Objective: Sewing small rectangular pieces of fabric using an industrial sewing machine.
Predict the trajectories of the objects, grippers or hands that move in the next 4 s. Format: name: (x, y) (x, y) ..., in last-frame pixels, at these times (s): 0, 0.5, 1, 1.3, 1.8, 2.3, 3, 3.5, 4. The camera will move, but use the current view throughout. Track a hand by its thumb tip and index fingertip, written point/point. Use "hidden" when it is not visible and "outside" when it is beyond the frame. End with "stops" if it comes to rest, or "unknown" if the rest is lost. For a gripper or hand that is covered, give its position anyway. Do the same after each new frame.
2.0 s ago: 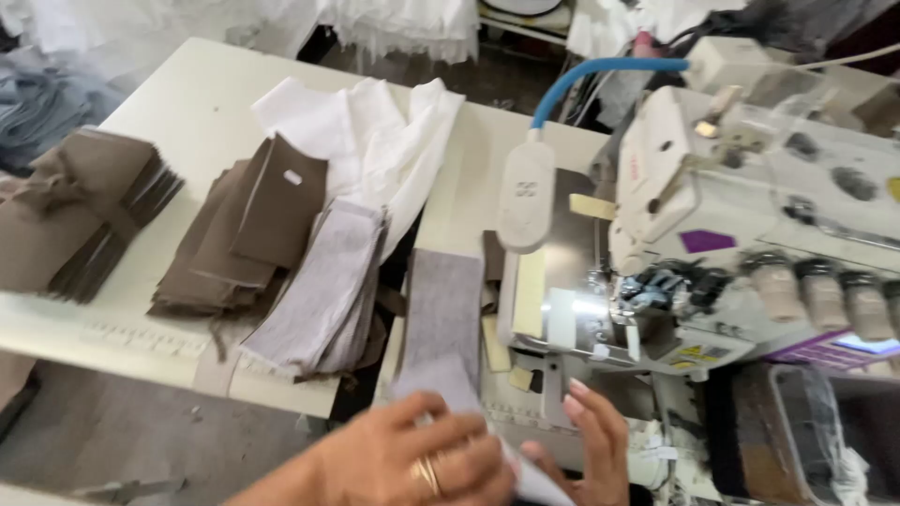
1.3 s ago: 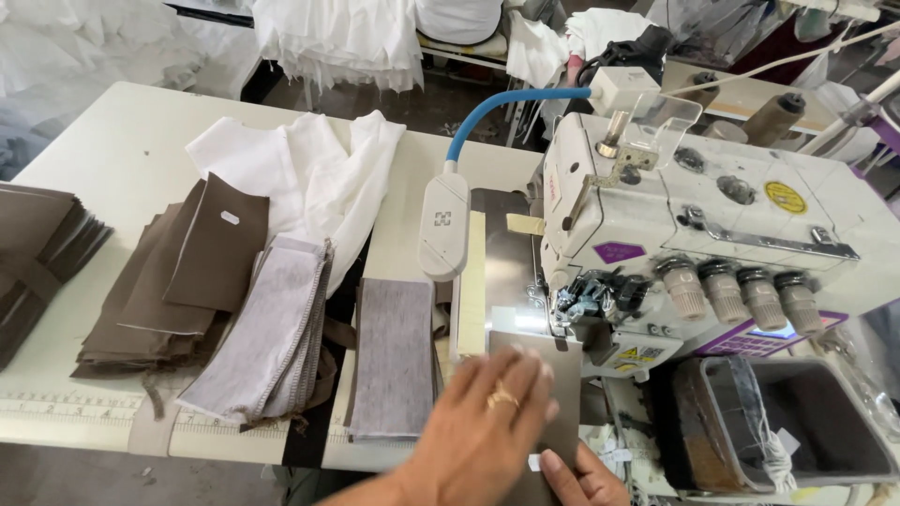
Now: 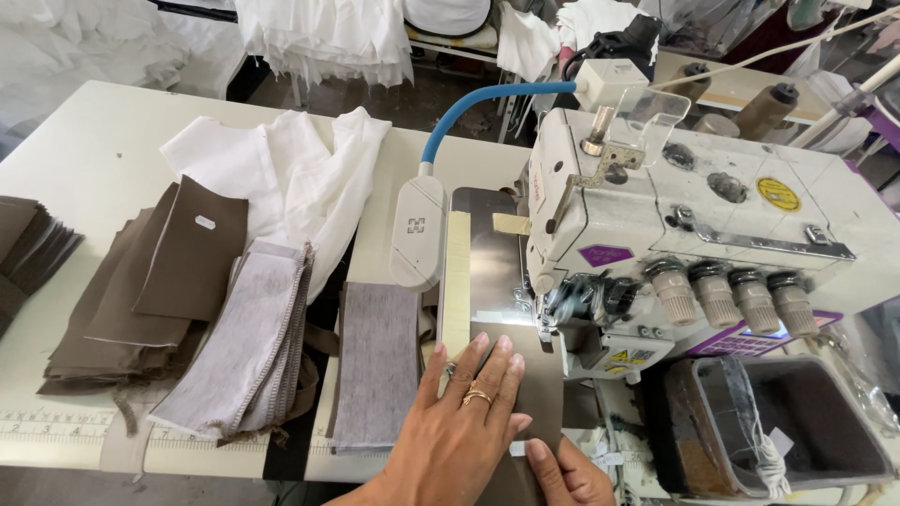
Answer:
brown and gray fabric rectangle: (526, 410) (516, 394) (515, 394) (516, 391) (512, 365) (510, 336) (509, 330) (508, 309) (501, 296)
left hand: (529, 412)/(520, 359) (524, 386)/(516, 332) (528, 433)/(513, 374) (527, 423)/(513, 367) (523, 390)/(508, 335) (518, 354)/(503, 301) (532, 423)/(517, 365) (515, 383)/(511, 337) (515, 401)/(519, 359)
right hand: (532, 444)/(523, 420) (534, 417)/(518, 405) (537, 459)/(524, 471) (531, 452)/(519, 460) (532, 419)/(533, 456) (539, 388)/(520, 410) (546, 413)/(535, 449) (547, 387)/(541, 429) (541, 412)/(558, 381)

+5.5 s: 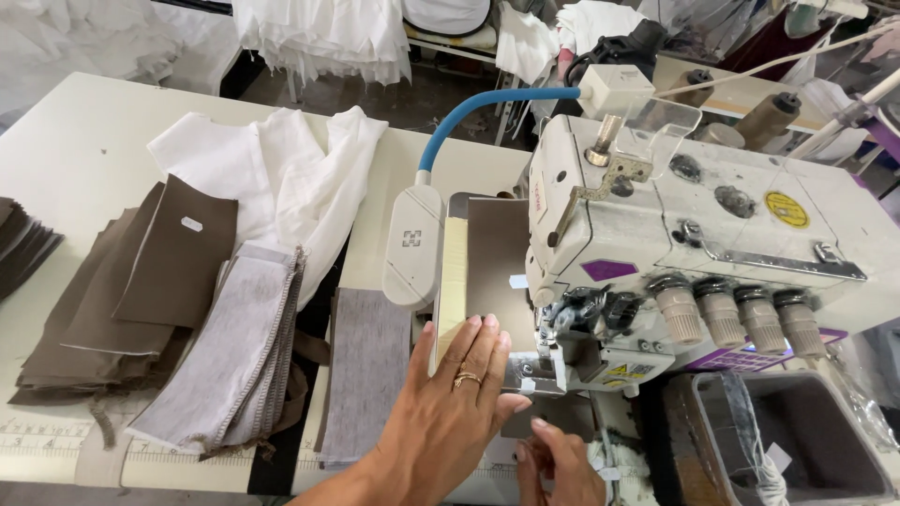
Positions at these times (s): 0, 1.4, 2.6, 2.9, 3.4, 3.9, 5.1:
brown and gray fabric rectangle: (498, 278) (498, 233) (358, 346) outside outside outside (218, 328)
brown and gray fabric rectangle: (366, 371) (366, 371) (366, 371) (366, 371) (366, 371) (366, 371) (320, 380)
left hand: (528, 400)/(506, 338) (500, 293)/(517, 278) (360, 317)/(368, 295) (462, 488)/(462, 485) (540, 467)/(547, 456) (533, 486)/(551, 473) (336, 442)/(331, 436)
right hand: (522, 444)/(536, 422) (508, 440)/(507, 424) (506, 437)/(505, 423) (494, 453)/(497, 410) (590, 426)/(568, 408) (597, 442)/(570, 419) (384, 458)/(382, 430)

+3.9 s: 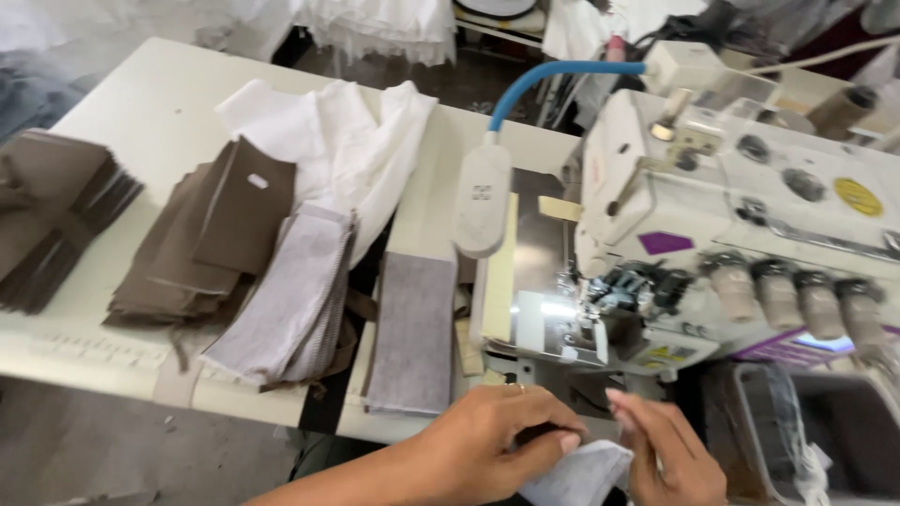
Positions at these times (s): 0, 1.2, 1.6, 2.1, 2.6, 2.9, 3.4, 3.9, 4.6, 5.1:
brown and gray fabric rectangle: (577, 474) (279, 276) stops
brown and gray fabric rectangle: (415, 332) (377, 322) (379, 325) (383, 347) (552, 403) (564, 402) (562, 392) (565, 391) (563, 381) (568, 380)
left hand: (572, 437)/(589, 429) (379, 391)/(375, 385) (380, 379)/(371, 378) (408, 396)/(404, 386) (533, 380)/(554, 350) (574, 426)/(560, 361) (572, 405)/(551, 342) (573, 393)/(552, 339) stops
right hand: (630, 413)/(604, 389) (423, 410)/(422, 385) (430, 407)/(425, 388) (445, 405)/(446, 366) (547, 444)/(537, 461) (554, 437)/(534, 437) (557, 419)/(545, 435) (560, 415)/(548, 426) (556, 425)/(552, 434) (560, 425)/(550, 428)

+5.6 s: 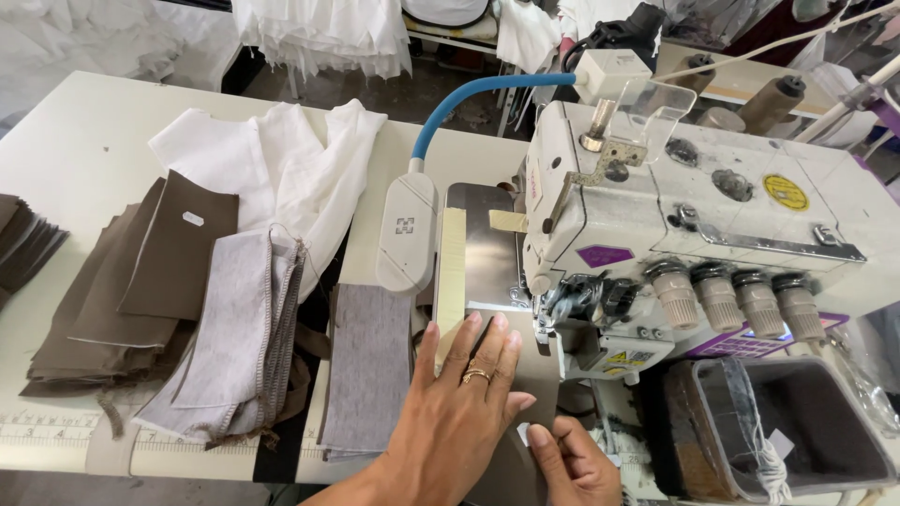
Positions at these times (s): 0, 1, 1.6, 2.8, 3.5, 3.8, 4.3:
brown and gray fabric rectangle: (520, 396) (514, 394) (516, 384) (501, 332) (501, 331) (499, 312) (493, 302)
left hand: (533, 394)/(518, 338) (519, 431)/(506, 374) (514, 410)/(503, 361) (514, 407)/(514, 356) (519, 419)/(508, 364) (514, 393)/(505, 344) (517, 406)/(507, 344)
right hand: (534, 429)/(524, 426) (538, 462)/(527, 455) (534, 452)/(525, 455) (538, 412)/(536, 430) (541, 413)/(536, 452) (543, 395)/(538, 432) (545, 409)/(543, 422)

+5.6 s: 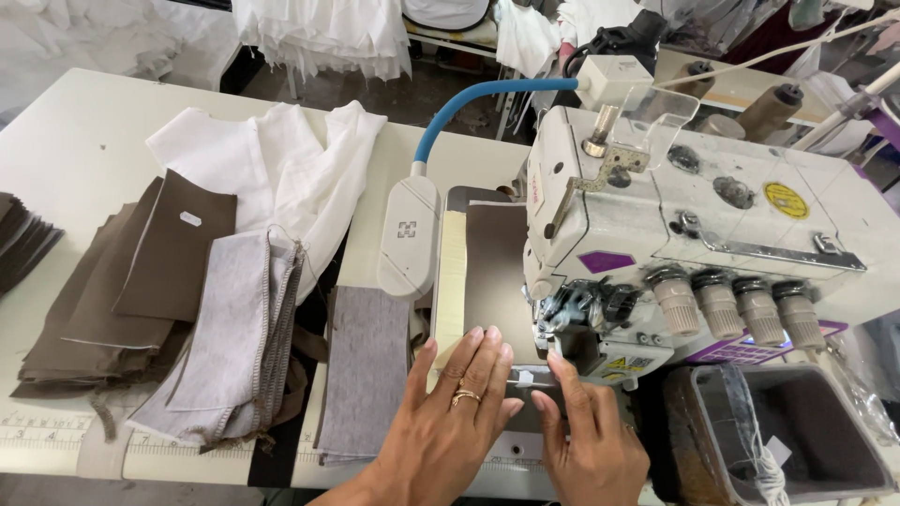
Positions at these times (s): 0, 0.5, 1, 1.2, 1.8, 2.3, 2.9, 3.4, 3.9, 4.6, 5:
brown and gray fabric rectangle: (496, 285) (495, 275) (497, 265) (497, 260) (498, 237) (498, 204) (475, 225) (277, 353) (210, 333) stops
brown and gray fabric rectangle: (364, 370) (364, 370) (364, 370) (364, 370) (364, 370) (364, 370) (364, 370) (364, 370) (364, 370) (333, 378) (335, 374)
left hand: (521, 398)/(509, 350) (522, 385)/(507, 333) (529, 379)/(508, 320) (530, 372)/(507, 313) (468, 303)/(497, 306) (498, 249)/(511, 244) (443, 245)/(463, 257) (210, 293)/(226, 283) (300, 350)/(311, 342) (317, 429)/(328, 427) (316, 413)/(328, 411)
right hand: (541, 392)/(556, 356) (537, 413)/(568, 385) (524, 432)/(534, 416) (524, 432)/(534, 414) (522, 429)/(521, 415) (524, 427)/(518, 415) (520, 426)/(516, 416) (515, 429)/(512, 417) (389, 470)/(387, 429) (391, 448)/(382, 424) (390, 454)/(387, 407)

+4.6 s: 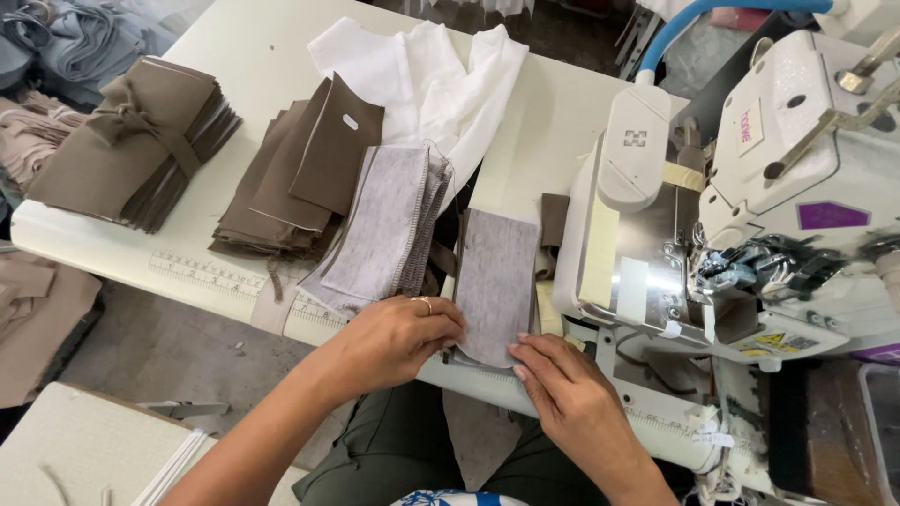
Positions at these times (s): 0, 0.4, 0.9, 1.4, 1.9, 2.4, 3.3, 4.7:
brown and gray fabric rectangle: (495, 288) (502, 283) (638, 420) (659, 389) (661, 383) (659, 383) (659, 375) (649, 353)
left hand: (448, 338)/(458, 338) (455, 321)/(466, 322) (637, 357)/(656, 330) (671, 407)/(661, 338) (676, 399)/(654, 329) (669, 393)/(652, 323) (670, 386)/(661, 321) (657, 401)/(656, 339)
right hand: (520, 371)/(512, 347) (519, 375)/(521, 332) (595, 457)/(586, 441) (632, 423)/(624, 386) (642, 409)/(617, 387) (639, 406)/(617, 384) (635, 414)/(626, 429) (634, 422)/(619, 418)

